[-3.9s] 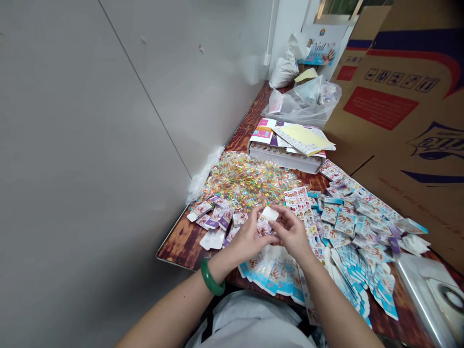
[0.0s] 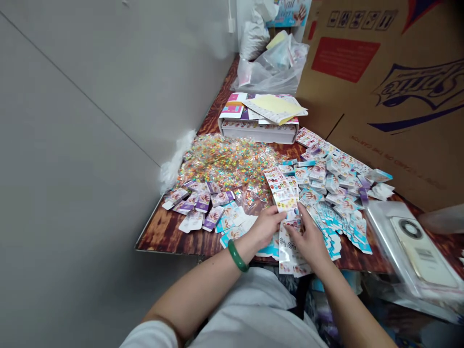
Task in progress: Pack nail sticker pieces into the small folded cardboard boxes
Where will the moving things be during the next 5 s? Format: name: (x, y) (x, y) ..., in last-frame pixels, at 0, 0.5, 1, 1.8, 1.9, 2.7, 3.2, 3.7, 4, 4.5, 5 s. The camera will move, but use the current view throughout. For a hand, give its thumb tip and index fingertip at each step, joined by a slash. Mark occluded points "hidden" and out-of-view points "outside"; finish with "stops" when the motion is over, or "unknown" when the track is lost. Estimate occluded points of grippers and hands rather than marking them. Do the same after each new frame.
long nail sticker strip: (289, 213) (295, 202) (288, 194) (298, 204) stops
small blue cardboard box: (232, 218) (231, 214) (233, 209) (246, 182) (244, 181) (253, 191) (249, 184) (247, 184) (239, 191) (235, 190) (225, 188)
left hand: (290, 212)/(292, 210) (232, 230)/(233, 207) (233, 221)/(236, 219) (246, 199)/(246, 177) (249, 199)/(246, 177) (256, 203)/(254, 189) (253, 178)/(257, 180) (249, 184)/(246, 175) (245, 188)/(245, 177) (243, 198)/(239, 178) (237, 197)/(233, 178)
right hand: (290, 224)/(298, 203) (302, 205)/(302, 188) (289, 198)/(287, 190) (254, 185)/(245, 170) (252, 183)/(246, 175) (257, 187)/(260, 192) (260, 177)/(265, 168) (254, 180)/(255, 168) (247, 184)/(251, 186) (240, 184)/(241, 182) (235, 187)/(228, 181)

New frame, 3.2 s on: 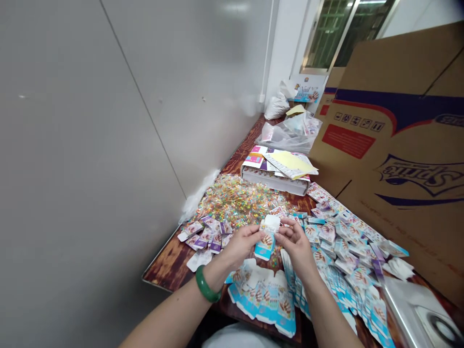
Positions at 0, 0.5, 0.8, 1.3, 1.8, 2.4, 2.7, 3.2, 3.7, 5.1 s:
small blue cardboard box: (267, 239) (264, 238) (257, 243) (253, 241) (246, 238) (205, 227) (201, 229) stops
small blue cardboard box: hidden hidden hidden hidden hidden (237, 269) (247, 264) (255, 249) (260, 245) (257, 237)
left hand: (269, 231)/(271, 233) (265, 236)/(262, 225) (260, 238)/(261, 227) (256, 246)/(255, 226) (251, 245)/(250, 225) (229, 237)/(230, 222) (237, 268)/(255, 249) (240, 255)/(253, 232) (253, 255)/(260, 239) (260, 249)/(257, 222)
right hand: (275, 232)/(279, 222) (269, 233)/(270, 221) (262, 235)/(266, 237) (257, 234)/(257, 232) (252, 237)/(247, 229) (240, 272)/(243, 259) (248, 259)/(249, 257) (256, 239)/(254, 234) (257, 245)/(259, 245) (257, 236)/(258, 233)

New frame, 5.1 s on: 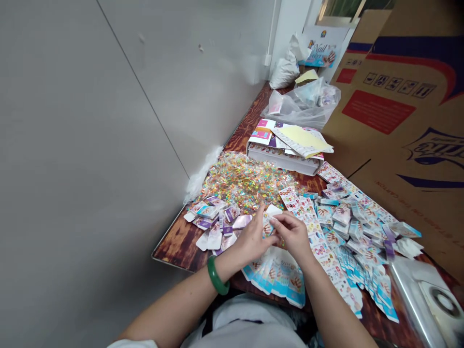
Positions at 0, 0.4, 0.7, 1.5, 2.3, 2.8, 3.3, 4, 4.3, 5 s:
small blue cardboard box: (270, 221) (267, 226) (269, 222) (229, 210) (218, 205) stops
small blue cardboard box: hidden hidden hidden (251, 253) (264, 243) (272, 226) (275, 219) (276, 226) (279, 214) (272, 219)
left hand: (274, 233)/(269, 206) (267, 231)/(267, 210) (264, 232)/(267, 209) (247, 235)/(249, 217) (265, 252)/(270, 228) (272, 237)/(272, 208) (275, 227)/(273, 208) (277, 222)/(276, 214) (277, 228)/(279, 201) (271, 227)/(273, 207)
right hand: (271, 220)/(271, 216) (269, 223)/(267, 216) (271, 215)/(271, 214) (261, 250)/(259, 238) (265, 233)/(270, 235) (275, 225)/(273, 222) (278, 215)/(280, 217) (279, 216)/(279, 210) (278, 217)/(280, 215) (277, 212)/(277, 212)

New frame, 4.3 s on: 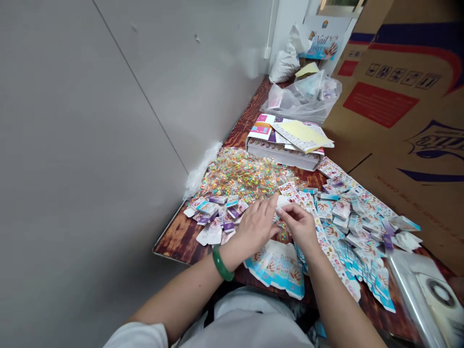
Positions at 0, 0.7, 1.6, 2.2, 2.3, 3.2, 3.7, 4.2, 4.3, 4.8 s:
small blue cardboard box: (278, 208) (271, 212) (229, 206) (221, 216) stops
small blue cardboard box: hidden hidden (254, 247) (266, 237) (268, 234) (272, 216) (276, 215) (272, 214) (272, 212) (270, 216)
left hand: (277, 222)/(278, 195) (270, 221)/(272, 202) (242, 211)/(239, 192) (271, 249)/(262, 221) (271, 247)/(263, 219) (276, 227)/(271, 214) (275, 215)/(273, 198) (278, 227)/(272, 199) (277, 226)/(270, 200) (270, 225)/(270, 203)
right hand: (277, 211)/(279, 208) (276, 206)/(277, 206) (263, 221)/(261, 221) (267, 227)/(266, 227) (269, 224)/(268, 224) (275, 214)/(274, 210) (282, 208)/(283, 202) (277, 212)/(277, 209) (276, 211)/(276, 202) (274, 208)/(273, 208)

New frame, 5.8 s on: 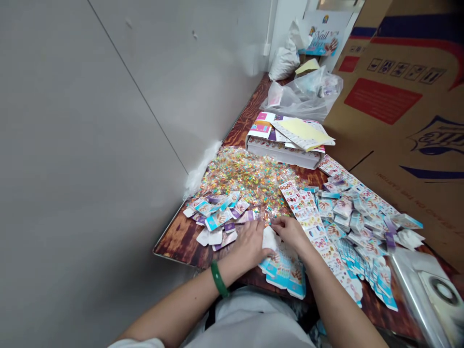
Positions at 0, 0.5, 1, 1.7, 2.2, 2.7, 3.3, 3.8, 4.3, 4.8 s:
small blue cardboard box: (269, 241) (269, 240) (269, 241) (271, 242) (275, 232) (275, 223) (280, 218) (279, 212) (276, 217) (219, 199)
left hand: (274, 250)/(266, 224) (270, 250)/(265, 231) (268, 249)/(265, 225) (274, 252)/(267, 225) (272, 242)/(275, 217) (278, 231)/(273, 219) (280, 219)/(277, 202) (279, 225)/(276, 203) (275, 226)/(276, 206) (228, 205)/(226, 188)
right hand: (274, 227)/(272, 227) (273, 227)/(273, 231) (273, 227)/(273, 230) (271, 231)/(270, 228) (275, 229)/(271, 220) (276, 219)/(276, 218) (285, 211)/(286, 205) (280, 212)/(280, 202) (280, 210)/(277, 212) (273, 228)/(273, 227)

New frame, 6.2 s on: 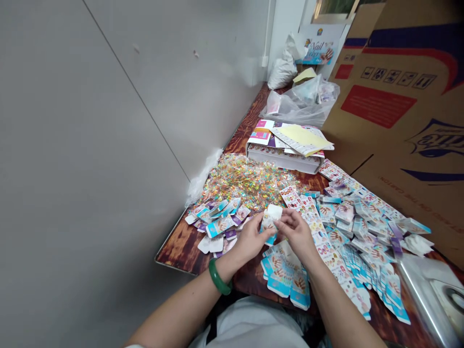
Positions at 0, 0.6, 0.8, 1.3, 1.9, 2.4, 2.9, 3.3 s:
small blue cardboard box: (270, 223) (270, 229) (272, 222) (271, 227) (236, 200) (202, 200) stops
small blue cardboard box: hidden hidden hidden (273, 259) (273, 259) (274, 251) (283, 237) (274, 219)
left hand: (275, 229)/(275, 216) (273, 226)/(271, 217) (280, 238)/(270, 207) (272, 236)/(272, 217) (239, 210)/(234, 192) (276, 250)/(271, 223) (288, 247)/(284, 227) (278, 229)/(277, 217)
right hand: (275, 221)/(279, 213) (274, 222)/(275, 219) (274, 220)/(276, 216) (273, 218)/(275, 218) (280, 231)/(280, 231) (286, 238)/(280, 234) (283, 231)/(278, 220) (277, 222)/(281, 213)

